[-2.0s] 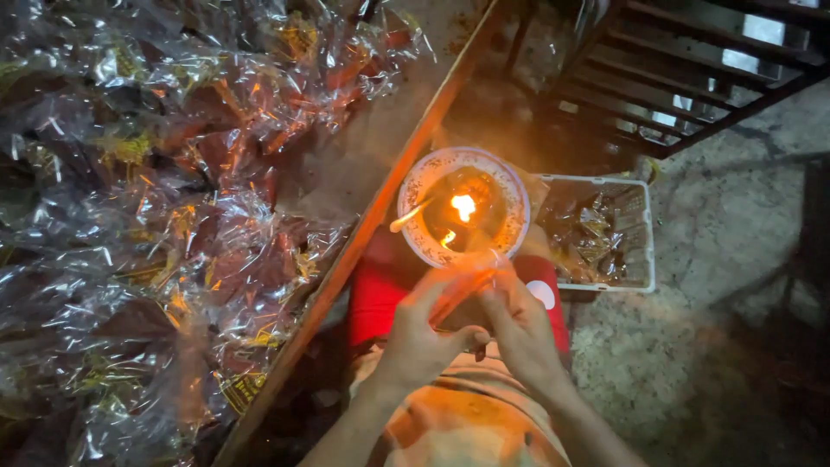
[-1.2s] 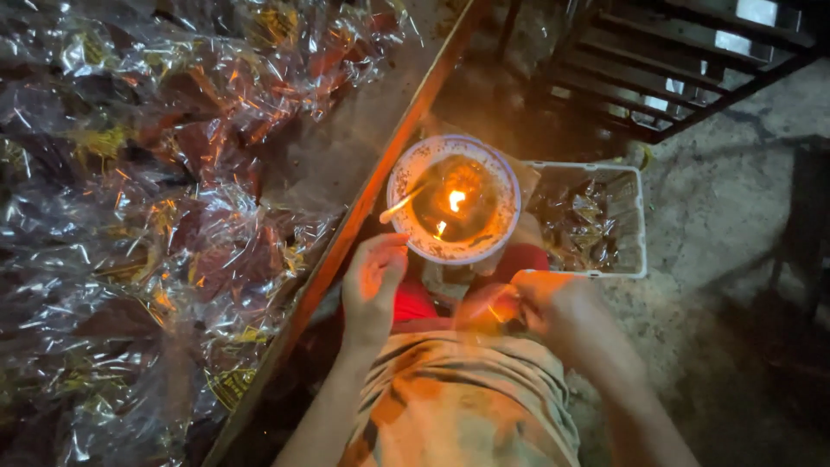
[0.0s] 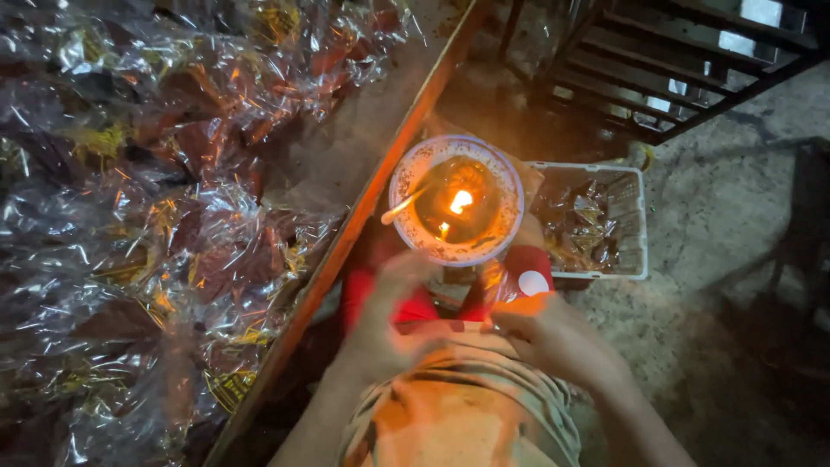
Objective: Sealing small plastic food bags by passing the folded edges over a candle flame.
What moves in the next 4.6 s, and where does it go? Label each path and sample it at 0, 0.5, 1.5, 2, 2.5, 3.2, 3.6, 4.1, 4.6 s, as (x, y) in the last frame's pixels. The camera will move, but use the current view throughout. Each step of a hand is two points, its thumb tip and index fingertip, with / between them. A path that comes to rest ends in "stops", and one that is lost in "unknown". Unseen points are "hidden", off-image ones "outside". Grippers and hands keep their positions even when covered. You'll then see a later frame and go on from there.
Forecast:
small clear food bag with yellow label: (497, 288) (478, 290) (474, 287) (459, 240) (477, 263) (524, 298) hidden hidden hidden
small clear food bag with yellow label: hidden hidden hidden hidden hidden hidden (289, 200) (459, 295) (459, 306)
left hand: (454, 332)/(438, 268) (468, 298)/(465, 292) (487, 295)/(474, 264) (457, 237)/(457, 258) (487, 255)/(471, 277) (472, 309)/(483, 264) (279, 175)/(282, 184) (445, 278)/(446, 286) (463, 268)/(484, 309)
right hand: (489, 331)/(520, 340) (489, 282)/(509, 296) (473, 274)/(496, 284) (522, 260)/(531, 274) (481, 248)/(483, 261) (525, 280)/(522, 290) (543, 275)/(540, 272) (471, 276)/(471, 279) (487, 313)/(497, 315)

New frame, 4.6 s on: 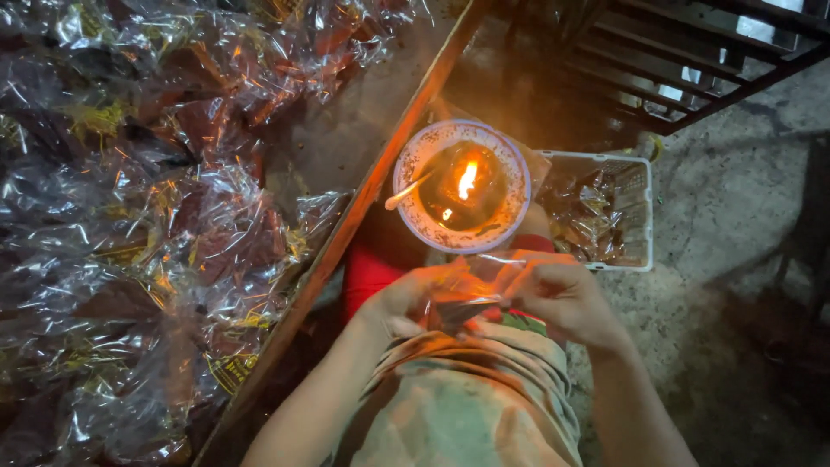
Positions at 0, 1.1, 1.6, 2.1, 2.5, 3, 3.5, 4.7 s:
small clear food bag with yellow label: (464, 296) (490, 268) (484, 296) (482, 275) (490, 260) (467, 244) (470, 278) hidden
small clear food bag with yellow label: (318, 218) (318, 218) (318, 218) (318, 218) (318, 218) (318, 218) (318, 218) (307, 199)
left hand: (469, 258)/(489, 299) (470, 266)/(478, 256) (463, 276)/(471, 260) (441, 262)/(454, 262) (486, 260)/(483, 258) (474, 235)/(471, 255) (470, 302)/(476, 258) (302, 195)/(288, 159)
right hand: (494, 304)/(504, 306) (510, 273)/(542, 230) (509, 286)/(516, 263) (510, 263)/(506, 253) (545, 253)/(527, 238) (519, 249)/(522, 239) (485, 271)/(497, 293) (512, 277)/(512, 261)

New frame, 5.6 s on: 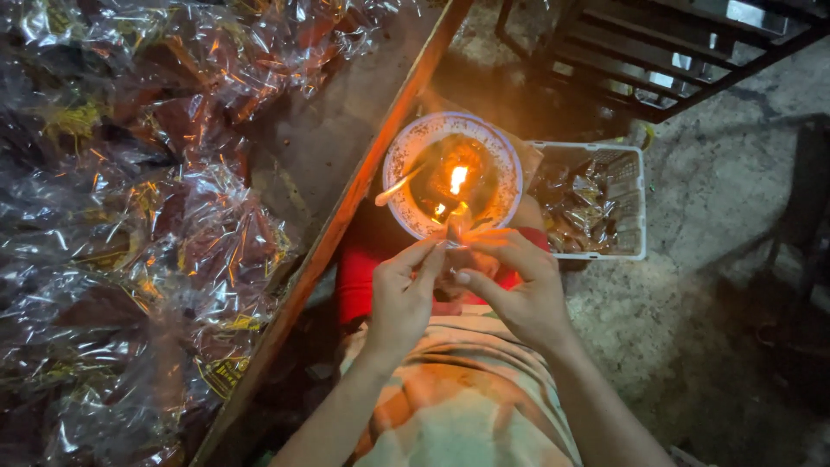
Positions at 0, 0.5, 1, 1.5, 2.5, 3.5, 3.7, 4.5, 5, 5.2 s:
small clear food bag with yellow label: (450, 263) (461, 286) (490, 293) (475, 270) (468, 262) (473, 273) (461, 273) (485, 275) hidden hidden
small clear food bag with yellow label: hidden hidden hidden hidden hidden hidden hidden hidden (187, 208) (346, 243)
left hand: (443, 246)/(457, 243) (457, 271)/(464, 268) (476, 294)/(479, 292) (468, 276)/(464, 268) (479, 275)/(465, 247) (490, 301)/(482, 276) (476, 293)/(465, 259) (467, 315)/(495, 259) (150, 206)/(158, 204) (321, 238)/(326, 223)
right hand: (452, 273)/(465, 244) (480, 269)/(488, 281) (532, 229)/(536, 226) (495, 261)/(521, 223) (491, 256)/(516, 268) (481, 255)/(492, 274) (481, 267)/(493, 286) (479, 283)/(477, 270) (507, 274)/(524, 249) (434, 306)/(461, 228)

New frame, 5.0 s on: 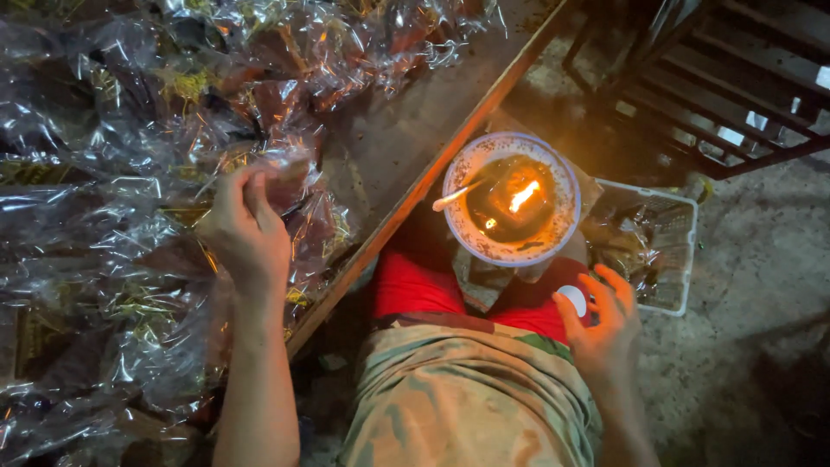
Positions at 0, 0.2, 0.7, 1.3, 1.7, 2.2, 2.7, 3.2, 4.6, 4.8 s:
small clear food bag with yellow label: (283, 179) (420, 237) (529, 293) (532, 294) (530, 293) (522, 280) (529, 287) (515, 247) hidden hidden
small clear food bag with yellow label: hidden hidden hidden hidden hidden (325, 230) (325, 230) (325, 230) (325, 230) (299, 191)
left hand: (253, 171)/(259, 170) (396, 229)/(406, 215) (520, 303)/(528, 291) (520, 306)/(527, 277) (515, 281)/(521, 271) (504, 261)/(497, 264) (537, 289)/(528, 263) (532, 231)/(529, 245) (344, 239)/(343, 206) (317, 203)/(301, 171)
right hand: (559, 299)/(581, 278) (493, 314)/(534, 244) (562, 263)/(553, 294) (585, 271)/(589, 275) (555, 288)/(582, 268) (549, 281)/(560, 287) (536, 283)/(555, 304) (586, 269)/(591, 280) (627, 299)/(633, 299) (604, 288)/(603, 280)

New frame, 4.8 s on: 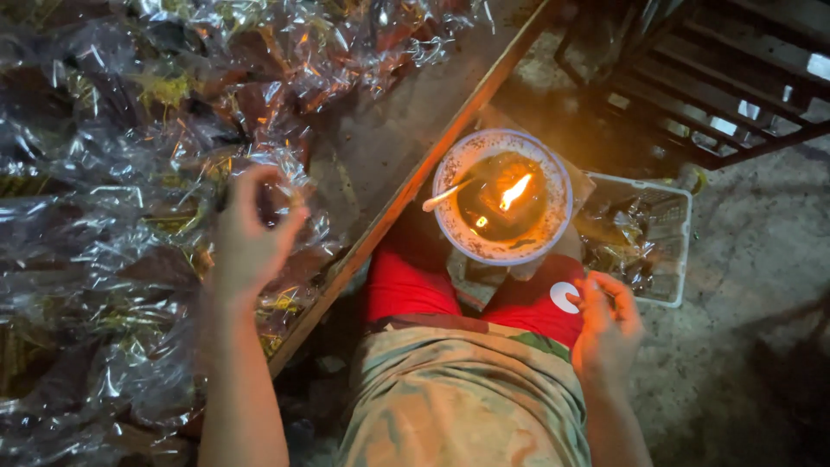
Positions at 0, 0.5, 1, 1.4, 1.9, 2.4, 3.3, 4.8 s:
small clear food bag with yellow label: (279, 197) (468, 279) (492, 340) (507, 323) (520, 286) (508, 279) (508, 246) hidden
left hand: (299, 209)/(282, 177) (449, 243)/(474, 236) (491, 366)/(513, 320) (512, 313)/(517, 307) (493, 283)/(493, 279) (489, 274)/(492, 270) (530, 234)/(510, 265) (319, 42)/(287, 34)
right hand: (595, 285)/(594, 277) (497, 294)/(496, 287) (525, 331)/(519, 348) (518, 298)/(530, 315) (539, 288)/(545, 282) (536, 280)/(551, 284) (614, 274)/(625, 288) (612, 321)/(610, 321)

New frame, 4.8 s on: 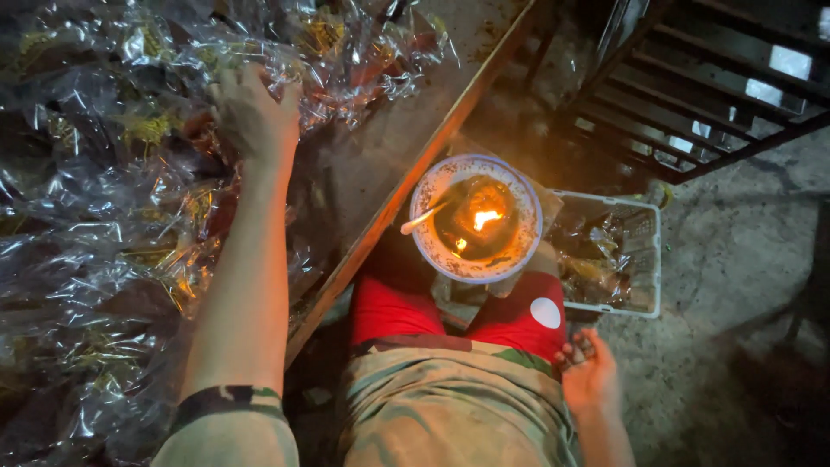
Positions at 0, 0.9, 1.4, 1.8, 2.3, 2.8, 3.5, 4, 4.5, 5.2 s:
small clear food bag with yellow label: (246, 84) (481, 282) (492, 324) (508, 329) (489, 319) (481, 301) (492, 296) (479, 264) (492, 297) hidden
left hand: (294, 83)/(263, 76) (464, 298)/(448, 268) (488, 302)/(490, 318) (492, 338)/(499, 300) (479, 316)/(487, 283) (473, 299)/(466, 299) (495, 308)/(484, 281) (486, 262)/(480, 273) (496, 326)/(487, 282) (272, 232)/(279, 205)
right hand: (589, 333)/(587, 334) (500, 288)/(493, 295) (480, 337)/(498, 283) (557, 277)/(560, 276) (509, 308)/(518, 301) (490, 308)/(506, 289) (509, 292)/(529, 299) (547, 296)/(548, 290) (513, 286)/(513, 308) (599, 325)/(592, 329)

